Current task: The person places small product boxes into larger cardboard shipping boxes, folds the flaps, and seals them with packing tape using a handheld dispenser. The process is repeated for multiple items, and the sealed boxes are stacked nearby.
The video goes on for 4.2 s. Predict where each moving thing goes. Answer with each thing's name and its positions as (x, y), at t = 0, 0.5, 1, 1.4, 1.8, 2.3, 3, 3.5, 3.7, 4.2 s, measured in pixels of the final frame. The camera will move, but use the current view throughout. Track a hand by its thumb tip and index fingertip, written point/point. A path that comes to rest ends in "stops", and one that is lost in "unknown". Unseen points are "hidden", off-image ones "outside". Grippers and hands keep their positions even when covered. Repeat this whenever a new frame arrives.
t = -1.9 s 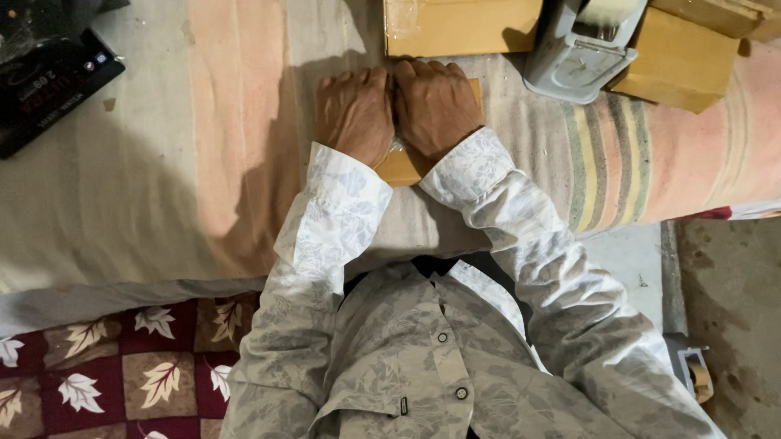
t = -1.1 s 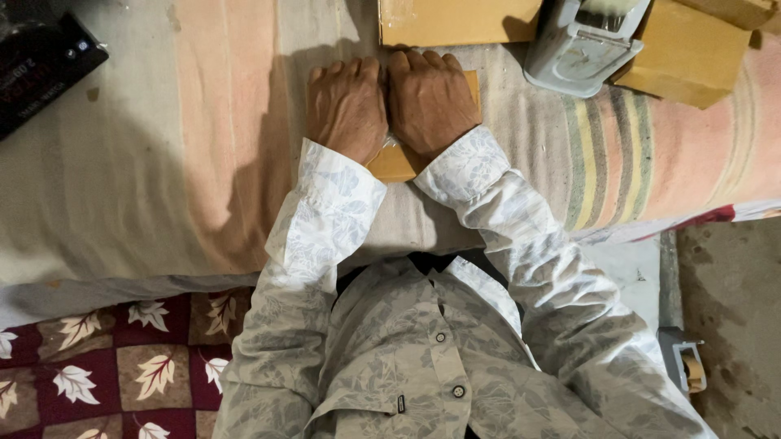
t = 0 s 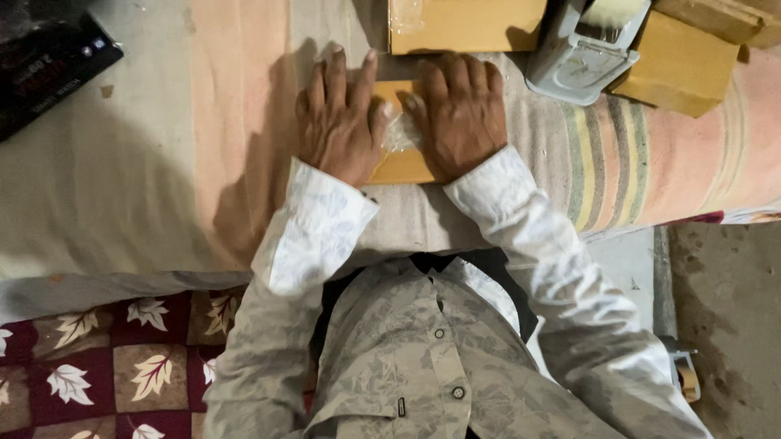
taped brown cardboard box: (400, 132) (405, 132) (401, 122) (404, 133) (381, 108) (389, 102) (384, 95) (385, 101) (389, 94) (390, 126)
left hand: (383, 101)/(367, 56) (409, 173)/(383, 105) (382, 182)/(381, 113) (379, 86)/(354, 72) (352, 76)/(301, 37) (348, 74)/(332, 35) (334, 127)/(326, 91) (333, 88)/(312, 48) (379, 70)/(368, 43) (377, 73)/(371, 79)
right hand: (409, 93)/(431, 60) (413, 178)/(436, 105) (439, 176)/(441, 106) (434, 89)/(452, 72) (386, 82)/(409, 37) (355, 134)/(364, 68) (434, 130)/(459, 77) (447, 90)/(470, 41) (396, 82)/(409, 35) (382, 82)/(396, 75)

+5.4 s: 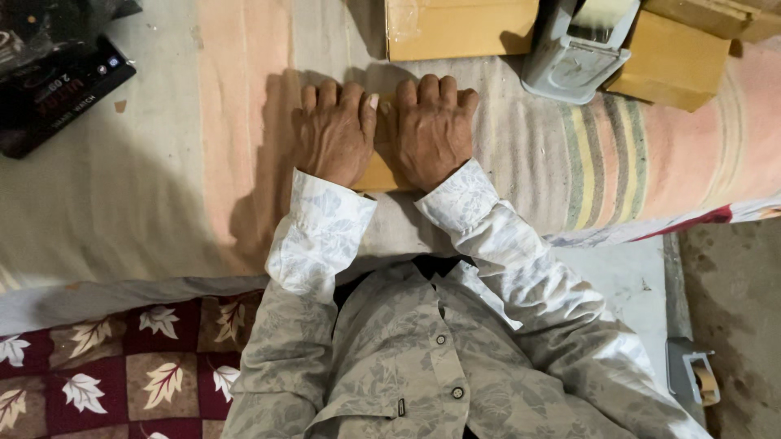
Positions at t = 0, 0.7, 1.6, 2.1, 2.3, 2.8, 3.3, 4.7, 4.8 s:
taped brown cardboard box: (386, 143) (388, 142) (386, 141) (388, 144) (393, 146) (380, 127) (398, 136) (396, 115) (395, 115)
left hand: (372, 101)/(357, 104) (368, 92)/(355, 100) (366, 99)/(357, 97) (365, 135)/(331, 89) (383, 182)/(333, 130) (397, 129)/(348, 69) (382, 174)/(316, 155) (358, 87)/(346, 62) (367, 90)/(343, 58)
right hand: (383, 106)/(409, 103) (401, 122)/(415, 88) (398, 111)/(411, 92) (392, 141)/(429, 85) (390, 208)/(431, 132) (433, 150)/(463, 101) (351, 107)/(342, 60) (421, 95)/(439, 62) (400, 100)/(443, 60)

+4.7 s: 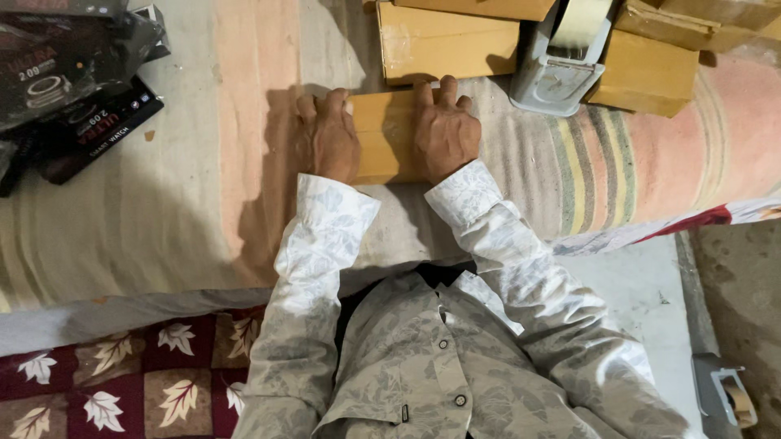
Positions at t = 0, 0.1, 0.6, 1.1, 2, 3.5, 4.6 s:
taped brown cardboard box: (388, 137) (387, 137) (391, 139) (691, 96) hidden hidden hidden
brown cardboard shipping box: hidden hidden hidden hidden hidden outside (380, 135)
left hand: (353, 113)/(343, 93) (361, 116)/(339, 91) (351, 138)/(336, 118) (367, 161)/(367, 152) (345, 157)/(347, 146) outside outside
right hand: (409, 118)/(424, 89) (390, 123)/(426, 87) (431, 125)/(472, 85) (768, 201)/outside (619, 156)/(614, 149) (377, 187)/(375, 163) (394, 244)/(407, 226)

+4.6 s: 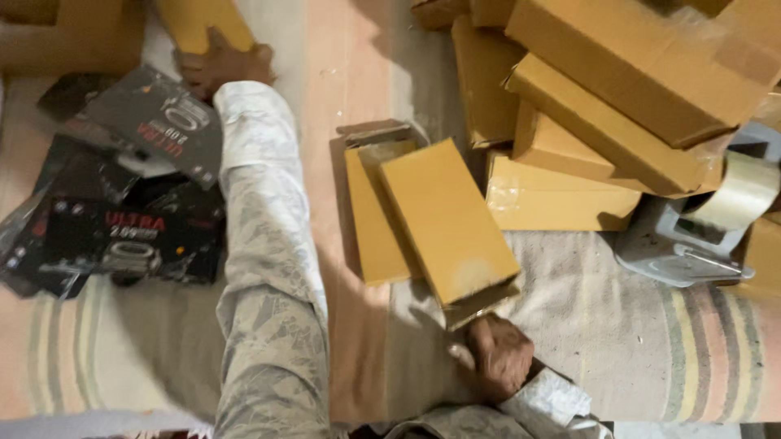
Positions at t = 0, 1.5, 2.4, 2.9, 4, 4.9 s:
brown cardboard shipping box: (449, 226) (459, 128) (459, 230) (461, 221) (541, 323) (536, 311)
brown cardboard shipping box: (205, 24) (381, 208) (360, 212) stops
black Ultra smartwatch box: (161, 122) (161, 122) (227, 174) (642, 382) outside (601, 312)
left hand: (260, 48)/(202, 25) (424, 231)/(382, 185) (267, 209)/(197, 195) (505, 289)/(538, 238) (514, 270)/(525, 262) (501, 246)/(508, 249)
right hand: (451, 350)/(467, 330) (460, 208)/(470, 194) (515, 328)/(507, 304) (613, 367)/(622, 345) (715, 325)/(755, 283) (681, 400)/outside

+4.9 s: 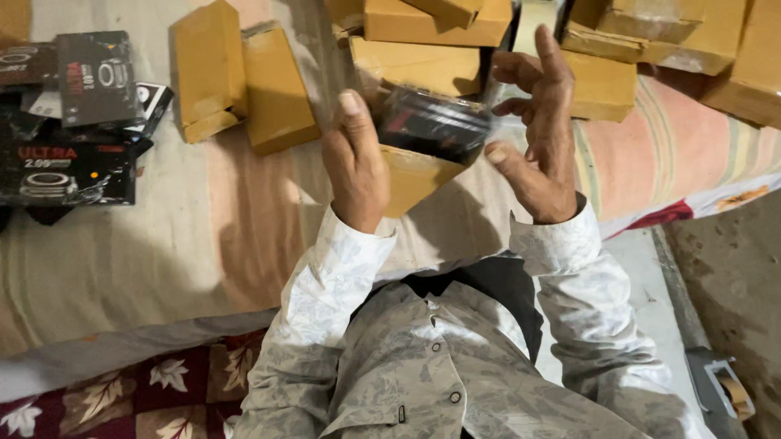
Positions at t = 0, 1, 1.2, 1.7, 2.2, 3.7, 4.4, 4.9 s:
brown cardboard shipping box: (415, 168) (386, 157) (388, 160) (394, 165) (390, 165) (378, 173) (368, 164) (451, 160)
black Ultra smartwatch box: (433, 124) (386, 113) (388, 130) (394, 140) hidden hidden hidden hidden
left hand: (352, 95)/(376, 118) (349, 136)/(340, 117) (332, 130)/(338, 129) (352, 126)/(356, 105) (340, 138)/(356, 123) (357, 176)/(358, 155) (408, 163)/(350, 133) (481, 193)/(508, 121)
right hand: (484, 154)/(548, 44) (421, 141)/(418, 105) (437, 148)/(451, 108) (439, 136)/(423, 119) (446, 126)/(416, 132) (427, 154)/(410, 134) (400, 162)/(391, 128) (592, 75)/(593, 76)

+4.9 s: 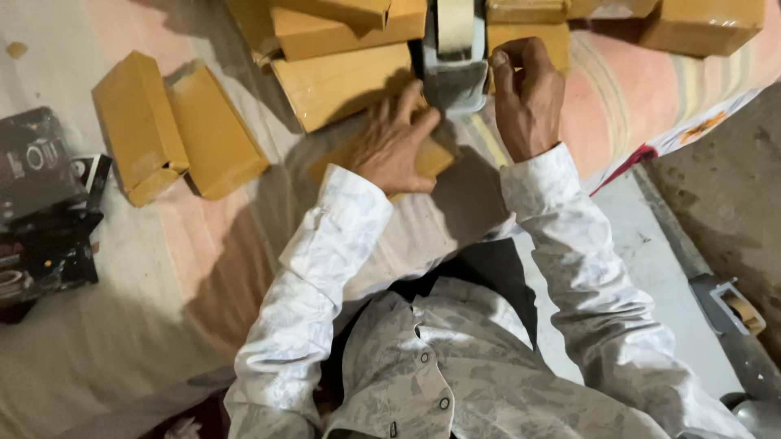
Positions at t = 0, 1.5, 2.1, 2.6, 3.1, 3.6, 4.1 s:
brown cardboard shipping box: (390, 165) (371, 174) (295, 190) (331, 196) (340, 194) (308, 185) (327, 205)
strip of clear packing tape: hidden hidden (390, 209) (346, 214) (343, 221) (290, 181) hidden
left hand: (429, 190)/(435, 114) (419, 201)/(417, 126) (319, 198)/(262, 169) (340, 216)/(297, 210) (341, 233)/(337, 184) (298, 223)/(273, 158) (270, 203)/(252, 189)
right hand: (497, 54)/(501, 54) (451, 116)/(455, 115) (387, 193)/(380, 104) (343, 202)/(362, 104) (360, 208)/(378, 123) (348, 213)/(362, 165) (380, 155)/(379, 156)

